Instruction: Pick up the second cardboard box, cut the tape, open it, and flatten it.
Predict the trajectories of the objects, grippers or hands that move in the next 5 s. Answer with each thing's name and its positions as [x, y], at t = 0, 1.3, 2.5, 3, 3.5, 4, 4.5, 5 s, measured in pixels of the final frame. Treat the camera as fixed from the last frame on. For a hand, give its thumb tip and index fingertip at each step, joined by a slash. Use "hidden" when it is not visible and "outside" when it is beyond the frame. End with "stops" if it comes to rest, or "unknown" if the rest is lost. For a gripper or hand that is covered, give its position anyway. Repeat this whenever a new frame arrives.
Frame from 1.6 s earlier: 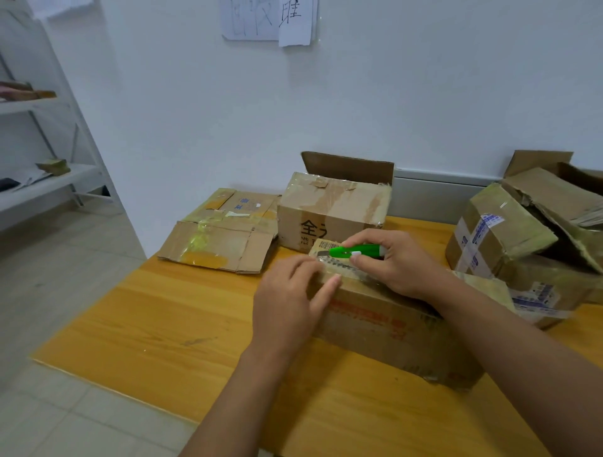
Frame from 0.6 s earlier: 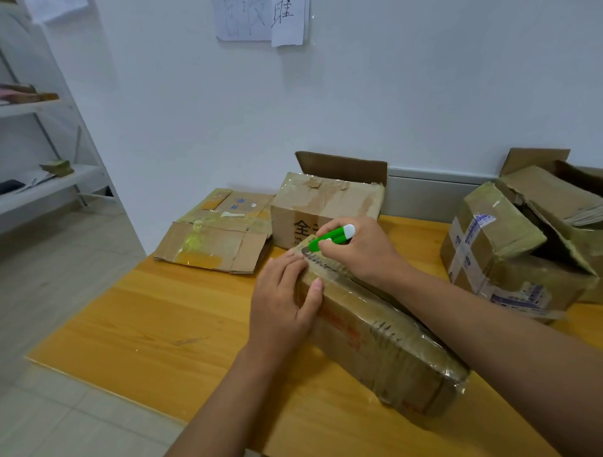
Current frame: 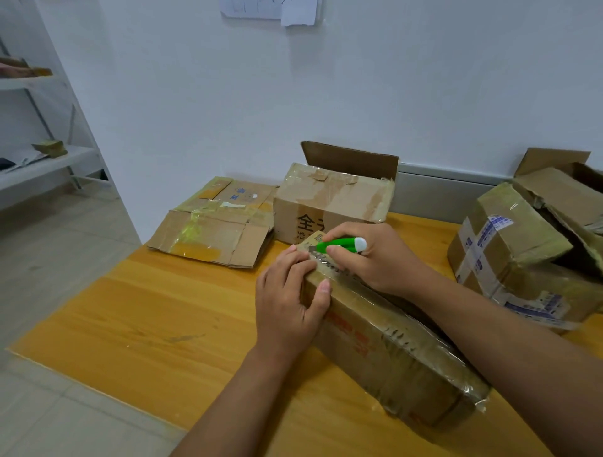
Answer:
narrow taped cardboard box with red print: [388, 335] [387, 334] [386, 331] [384, 332] [383, 328] [380, 326] [382, 323] [384, 323]
green and white utility knife: [340, 246] [344, 242] [376, 261] [379, 254] [413, 276] [447, 294] [469, 306] [542, 351]
left hand: [320, 277]/[314, 263] [317, 276]/[314, 263] [318, 276]/[316, 265] [343, 284]/[343, 264] [341, 284]/[343, 271] [337, 278]/[343, 264] [387, 299]/[385, 287] [385, 299]/[385, 288]
right hand: [328, 246]/[320, 242] [332, 245]/[324, 239] [357, 262]/[353, 266] [362, 256]/[355, 258] [393, 273]/[388, 282] [424, 288]/[419, 297] [447, 304]/[440, 313] [511, 341]/[497, 348]

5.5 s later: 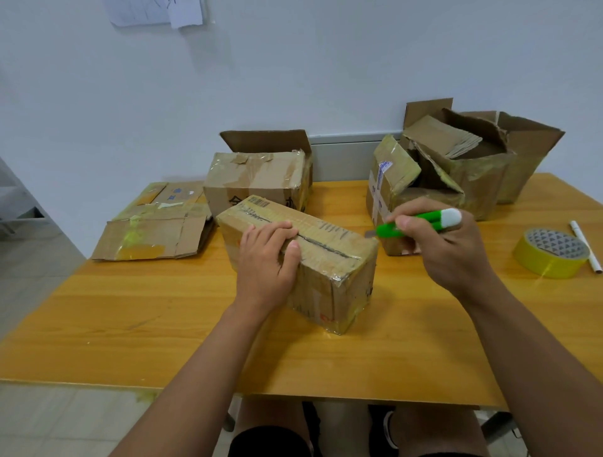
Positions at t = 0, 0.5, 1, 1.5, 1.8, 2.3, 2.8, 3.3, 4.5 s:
green and white utility knife: [417, 223] [345, 231] [343, 220] [364, 222] [414, 228] [438, 260] [406, 265] [414, 260] [384, 241]
left hand: [292, 240]/[297, 232] [303, 245]/[299, 245] [300, 243]/[295, 243] [311, 242]/[304, 209] [348, 253]/[366, 220] [350, 242]/[368, 230] [348, 241]/[366, 230] [350, 239]/[354, 235] [342, 256]/[339, 248]
right hand: [399, 215]/[384, 221] [323, 239]/[330, 231] [323, 243]/[332, 223] [335, 245]/[351, 226] [390, 215]/[390, 209] [418, 249]/[409, 251] [391, 253]/[381, 256] [398, 246]/[390, 249] [357, 247]/[356, 235]

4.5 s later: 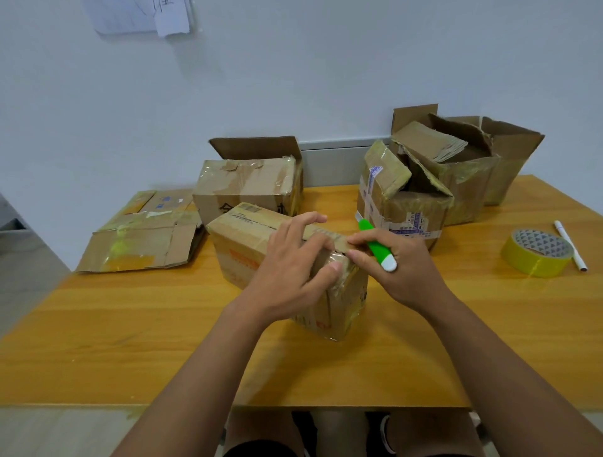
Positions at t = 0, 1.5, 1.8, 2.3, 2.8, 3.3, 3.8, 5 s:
narrow taped cardboard box with red print: [289, 269] [292, 269] [292, 269] [291, 270] [292, 270] [286, 272] [270, 292] [266, 275]
green and white utility knife: [377, 245] [382, 289] [384, 288] [377, 295] [393, 316] [370, 246] [358, 267] [365, 246]
left hand: [336, 261]/[333, 254] [324, 247]/[331, 247] [324, 246]/[330, 249] [326, 244]/[328, 251] [327, 245]/[329, 250] [344, 285]/[332, 257] [325, 307]/[300, 265] [259, 281]/[272, 230]
right hand: [350, 252]/[349, 240] [372, 279]/[371, 272] [375, 276]/[372, 271] [367, 283]/[363, 278] [387, 301]/[375, 294] [355, 235]/[344, 220] [341, 250]/[327, 236] [321, 279]/[343, 237]

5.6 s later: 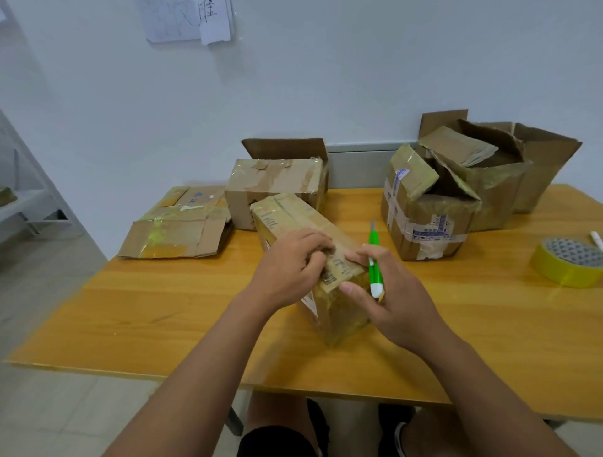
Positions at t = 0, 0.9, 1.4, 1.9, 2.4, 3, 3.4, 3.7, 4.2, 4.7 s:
narrow taped cardboard box with red print: [314, 266] [314, 265] [317, 266] [318, 265] [317, 267] [318, 267] [317, 266] [315, 266] [312, 255] [315, 251]
green and white utility knife: [375, 264] [386, 267] [391, 264] [394, 289] [392, 301] [388, 300] [389, 295] [391, 298] [397, 300] [402, 298]
left hand: [319, 251]/[334, 250] [321, 247]/[330, 249] [333, 247]/[341, 247] [329, 253]/[343, 261] [332, 261]/[342, 261] [334, 261]/[343, 262] [346, 290]/[354, 260] [341, 301]/[353, 264] [357, 299]/[351, 258] [365, 296]/[353, 254]
right hand: [343, 282]/[350, 250] [381, 255]/[362, 261] [390, 253]/[377, 239] [386, 280]/[378, 264] [380, 297]/[372, 276] [378, 296]/[369, 275] [380, 290]/[368, 270] [384, 293]/[373, 274] [391, 296]/[391, 274] [394, 288]/[391, 272]

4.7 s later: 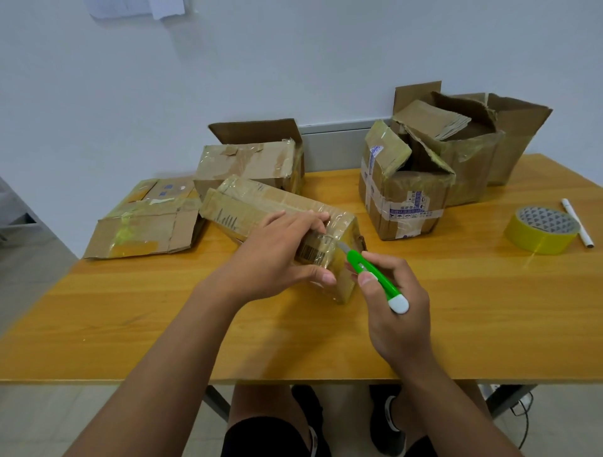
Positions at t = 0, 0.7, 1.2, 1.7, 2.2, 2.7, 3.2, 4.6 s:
narrow taped cardboard box with red print: [285, 237] [300, 235] [300, 236] [298, 236] [299, 237] [298, 235] [295, 243] [291, 244]
green and white utility knife: [375, 279] [384, 255] [379, 251] [379, 254] [386, 255] [391, 271] [373, 232] [360, 227]
left hand: [338, 280]/[326, 237] [354, 253]/[347, 220] [354, 254]/[348, 221] [354, 254]/[346, 221] [357, 254]/[348, 218] [361, 253]/[353, 216] [330, 254]/[334, 232] [301, 230]/[302, 201]
right hand: [366, 269]/[364, 253] [377, 248]/[375, 238] [371, 242]/[371, 235] [373, 247]/[369, 237] [378, 247]/[372, 235] [383, 261]/[374, 253] [360, 228]/[355, 208] [329, 236]/[352, 214]

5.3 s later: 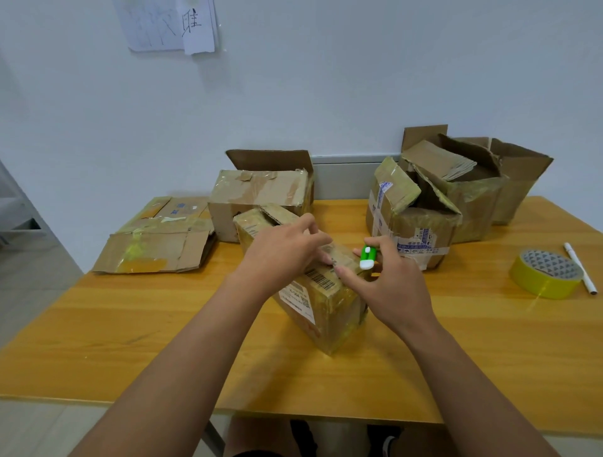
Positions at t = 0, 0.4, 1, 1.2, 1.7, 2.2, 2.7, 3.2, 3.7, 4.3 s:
green and white utility knife: [367, 257] [369, 254] [391, 271] [408, 289] [382, 284] [413, 297] [385, 302] [394, 291] [396, 289] [445, 275]
left hand: [321, 254]/[328, 236] [335, 247]/[336, 232] [335, 260]/[342, 251] [336, 263]/[332, 252] [342, 270]/[337, 257] [349, 264]/[328, 252] [346, 261]/[330, 256] [347, 263]/[329, 252] [344, 263]/[329, 257] [348, 260]/[325, 251]
right hand: [336, 267]/[361, 244] [341, 261]/[364, 243] [372, 266]/[376, 251] [400, 284]/[392, 263] [368, 283]/[372, 251] [399, 292]/[395, 268] [369, 298]/[363, 284] [376, 290]/[373, 278] [381, 287]/[378, 275] [428, 264]/[423, 244]

